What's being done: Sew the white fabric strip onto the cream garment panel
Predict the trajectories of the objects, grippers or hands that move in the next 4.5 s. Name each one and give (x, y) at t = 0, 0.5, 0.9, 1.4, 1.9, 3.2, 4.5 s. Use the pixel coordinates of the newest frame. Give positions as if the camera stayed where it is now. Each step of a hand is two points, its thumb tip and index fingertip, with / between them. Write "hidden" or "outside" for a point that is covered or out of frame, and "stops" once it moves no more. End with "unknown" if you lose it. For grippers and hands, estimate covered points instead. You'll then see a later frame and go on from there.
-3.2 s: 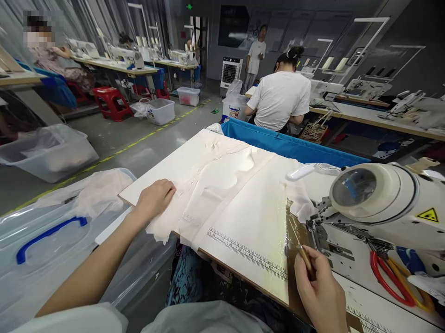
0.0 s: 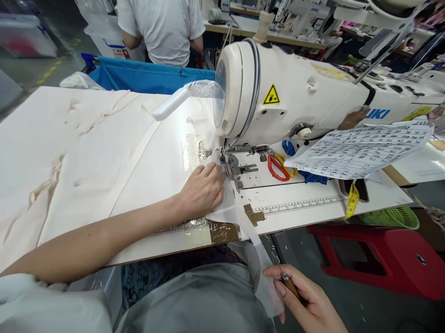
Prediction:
wooden-handled awl: (288, 281) (277, 263) (265, 242) (257, 228) (247, 237) (244, 221) (245, 196)
sheer white fabric strip: (245, 224) (242, 215) (239, 209) (236, 204) (227, 213) (227, 198) (227, 181)
left hand: (224, 187)/(225, 176) (223, 187)/(225, 174) (224, 186)/(225, 175) (219, 180)/(223, 170) (220, 183)/(223, 170) (221, 186)/(226, 173) (217, 163)/(218, 167)
right hand: (276, 277)/(262, 276) (265, 258)/(251, 257) (255, 242)/(245, 239) (246, 227)/(238, 223) (238, 234)/(230, 230) (235, 217)/(226, 215) (243, 199)/(239, 189)

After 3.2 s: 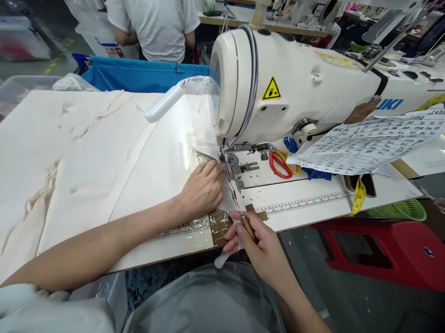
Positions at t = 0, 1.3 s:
wooden-handled awl: (245, 223) (246, 196)
sheer white fabric strip: (227, 199) (227, 182)
left hand: (221, 187)/(225, 173) (216, 163)/(218, 166)
right hand: (236, 220)/(227, 217) (244, 200)/(240, 190)

